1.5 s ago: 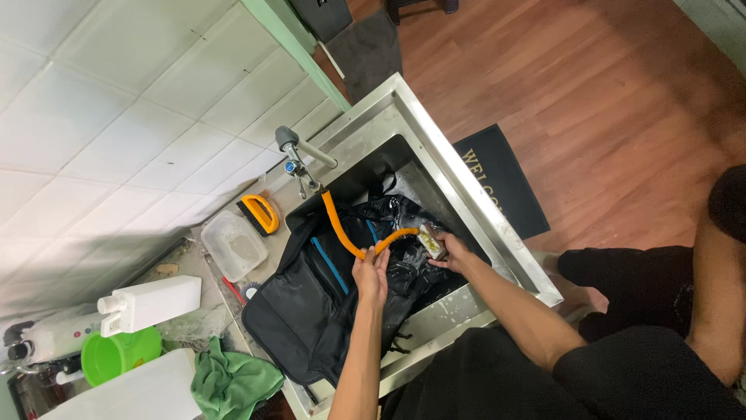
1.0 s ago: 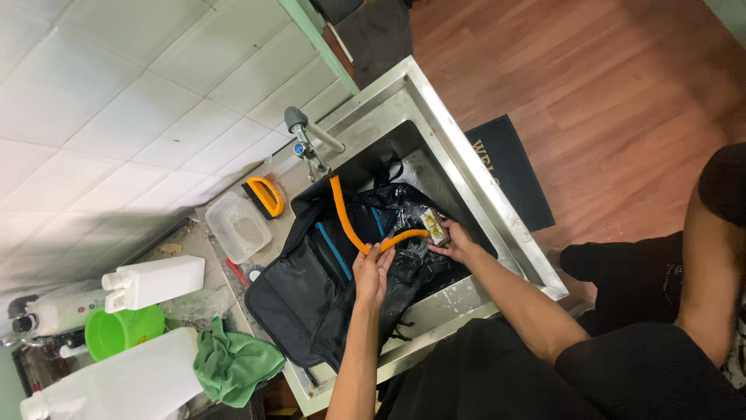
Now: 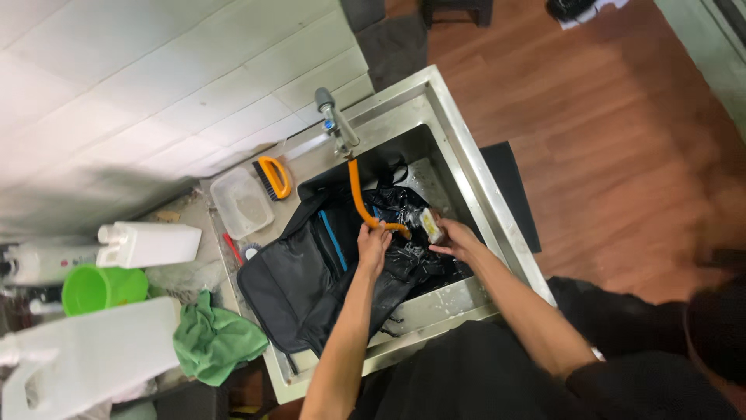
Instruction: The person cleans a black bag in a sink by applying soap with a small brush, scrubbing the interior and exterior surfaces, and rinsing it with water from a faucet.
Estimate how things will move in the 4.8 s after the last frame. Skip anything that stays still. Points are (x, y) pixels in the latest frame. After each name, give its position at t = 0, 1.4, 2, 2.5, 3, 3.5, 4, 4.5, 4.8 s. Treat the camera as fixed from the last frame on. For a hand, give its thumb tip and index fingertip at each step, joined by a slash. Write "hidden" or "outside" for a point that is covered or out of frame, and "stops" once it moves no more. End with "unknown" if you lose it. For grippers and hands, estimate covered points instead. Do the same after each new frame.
black bag with blue stripes: (326, 271) (309, 284) (314, 283) (330, 281) (333, 272) (334, 266) (326, 270) (327, 252) (330, 260)
small wooden brush: (430, 225) (386, 235) (233, 192) (239, 197) (361, 272) (344, 290) (363, 298) (362, 295) (364, 277)
orange hose: (362, 210) (362, 171) stops
left hand: (383, 222)/(376, 218) (313, 239)/(305, 219) (299, 332)/(289, 310) (309, 321)/(287, 307) (296, 306)/(312, 302) (332, 289)/(358, 275) (328, 299)/(351, 292) (332, 292)/(349, 275) (322, 305)/(346, 279)
right hand: (435, 220)/(436, 225) (378, 229)/(393, 214) (231, 205)/(234, 193) (234, 209)/(235, 180) (357, 269)/(365, 247) (342, 300)/(327, 275) (364, 306)/(344, 287) (366, 303)/(344, 285) (371, 286)/(351, 269)

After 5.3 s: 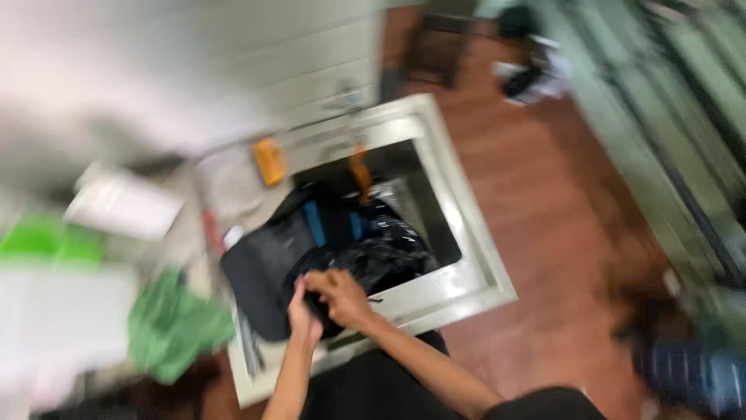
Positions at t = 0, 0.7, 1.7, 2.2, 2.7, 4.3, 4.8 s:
small wooden brush: (334, 263) (319, 261) (310, 267) (302, 263) (309, 312) hidden hidden
left hand: (301, 275)/(309, 271) (295, 262)/(321, 269) (266, 295)/(283, 300) (265, 291)/(286, 297) (270, 288)/(297, 290) unknown
right hand: (320, 294)/(311, 278) (330, 275)/(315, 247) (315, 280)/(314, 270) (308, 281)/(309, 269) (302, 339)/(289, 317) unknown

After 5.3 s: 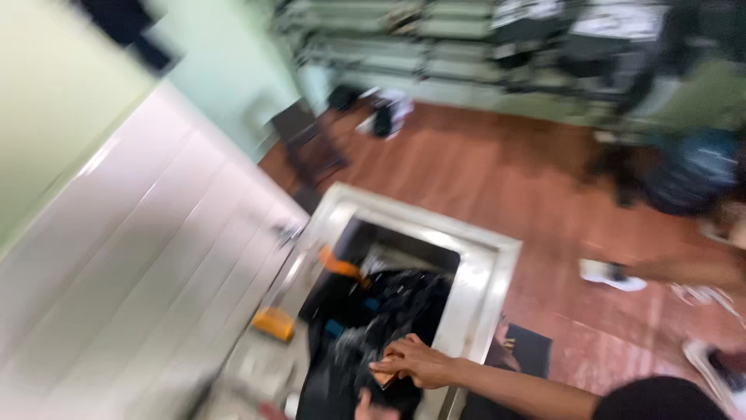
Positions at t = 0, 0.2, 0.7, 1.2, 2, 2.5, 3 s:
black bag with blue stripes: (367, 338) (357, 347) (360, 355) (365, 358) (364, 347) (367, 351) (373, 351)
small wooden brush: (387, 370) (387, 350) (398, 317) (402, 351) (471, 286) (451, 271) (444, 265)
left hand: (366, 390)/(385, 377) (363, 379)/(381, 362) (359, 388)/(387, 375) (360, 389)/(385, 378) (389, 350)/(400, 365) (382, 408)/(376, 399) outside
right hand: (402, 371)/(372, 366) (398, 357)/(378, 358) (410, 328)/(394, 324) (415, 362)/(395, 355) (474, 289)/(470, 268) (449, 264)/(457, 253) (441, 265)/(438, 254)

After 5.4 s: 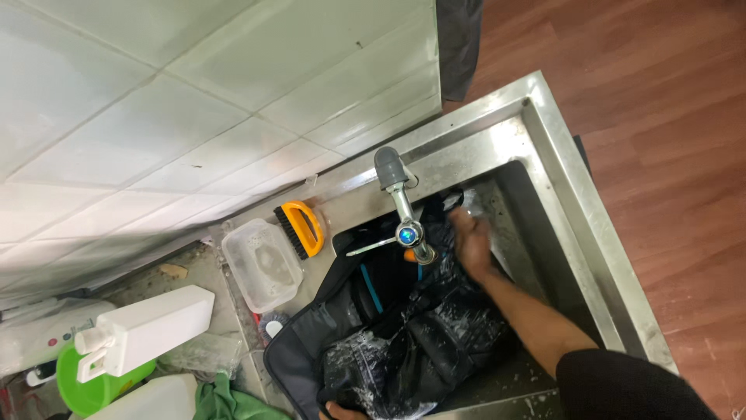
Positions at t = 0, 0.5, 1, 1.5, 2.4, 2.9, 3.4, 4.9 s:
small wooden brush: (464, 213) (473, 232) (449, 217) (459, 235) (508, 276) (467, 234) (528, 291) (489, 244)
right hand: (457, 211)/(450, 221) (473, 254)/(481, 246) (446, 237)/(440, 212) (457, 251)/(455, 226) (495, 280)/(499, 265) (458, 237)/(447, 219) (526, 265)/(523, 275) (494, 248)/(488, 252)

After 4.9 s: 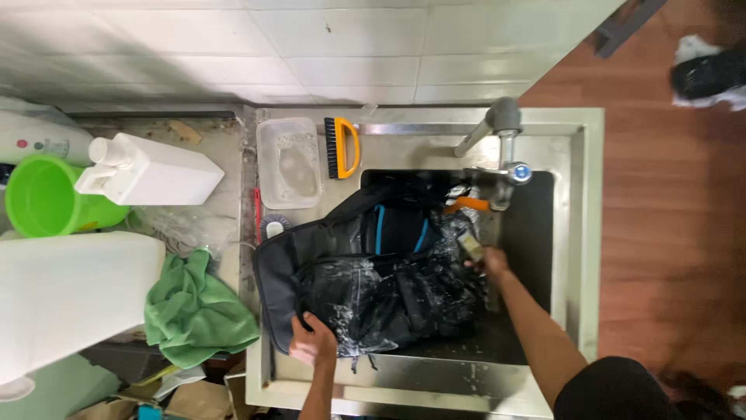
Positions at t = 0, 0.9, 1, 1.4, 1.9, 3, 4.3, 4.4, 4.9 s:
small wooden brush: (470, 245) (478, 235) stops
orange hose: (466, 203) (466, 203) (466, 203) (468, 198) (482, 211) (484, 202) (491, 196) (494, 198) (499, 198)
left hand: (302, 314)/(295, 312) (304, 313)/(296, 309) (304, 315)/(298, 311) (308, 312)/(298, 310) (299, 314)/(296, 323) (299, 313)/(303, 323) stops
right hand: (478, 249)/(471, 250) (494, 229)/(472, 218) (530, 251)/(506, 242) (441, 210)/(455, 197) (488, 222)/(489, 225) (479, 219)/(485, 219) (483, 215)/(489, 205) (483, 214)/(492, 206) (487, 221)/(491, 214)

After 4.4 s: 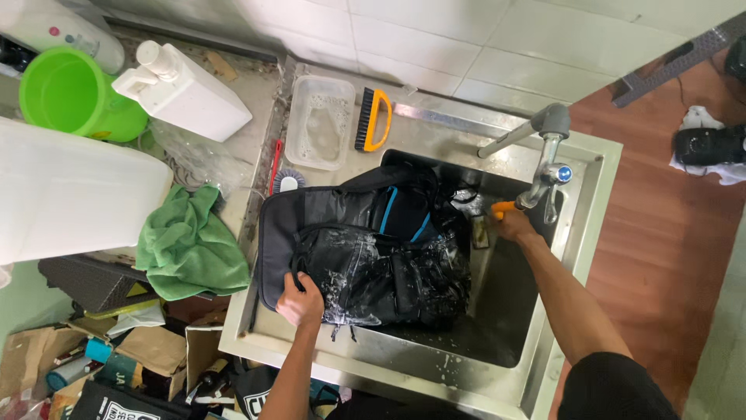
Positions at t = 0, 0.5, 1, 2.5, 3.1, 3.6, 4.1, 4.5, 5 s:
black bag with blue stripes: (367, 253) (367, 255) (366, 253) (369, 256) (365, 261) (356, 278) (371, 249) (363, 249) (358, 257)
orange hose: (501, 209) (507, 210) (502, 208) (498, 227) (493, 240) (511, 279) (505, 304) (481, 294) (473, 296)
left hand: (297, 275)/(303, 291) (296, 273)/(303, 288) (297, 274)/(302, 288) (300, 274)/(302, 286) (303, 278)/(298, 281) (380, 302)/(355, 269) (390, 240)/(386, 236) (389, 249)/(386, 236) (385, 284)/(374, 258)
right hand: (487, 222)/(496, 217) (490, 229)/(494, 224) (491, 224)/(499, 219) (473, 257)/(469, 259) (483, 286)/(480, 290) (468, 311)/(457, 300) (436, 310)/(429, 290) (412, 295)/(407, 276) (411, 306)/(403, 290)

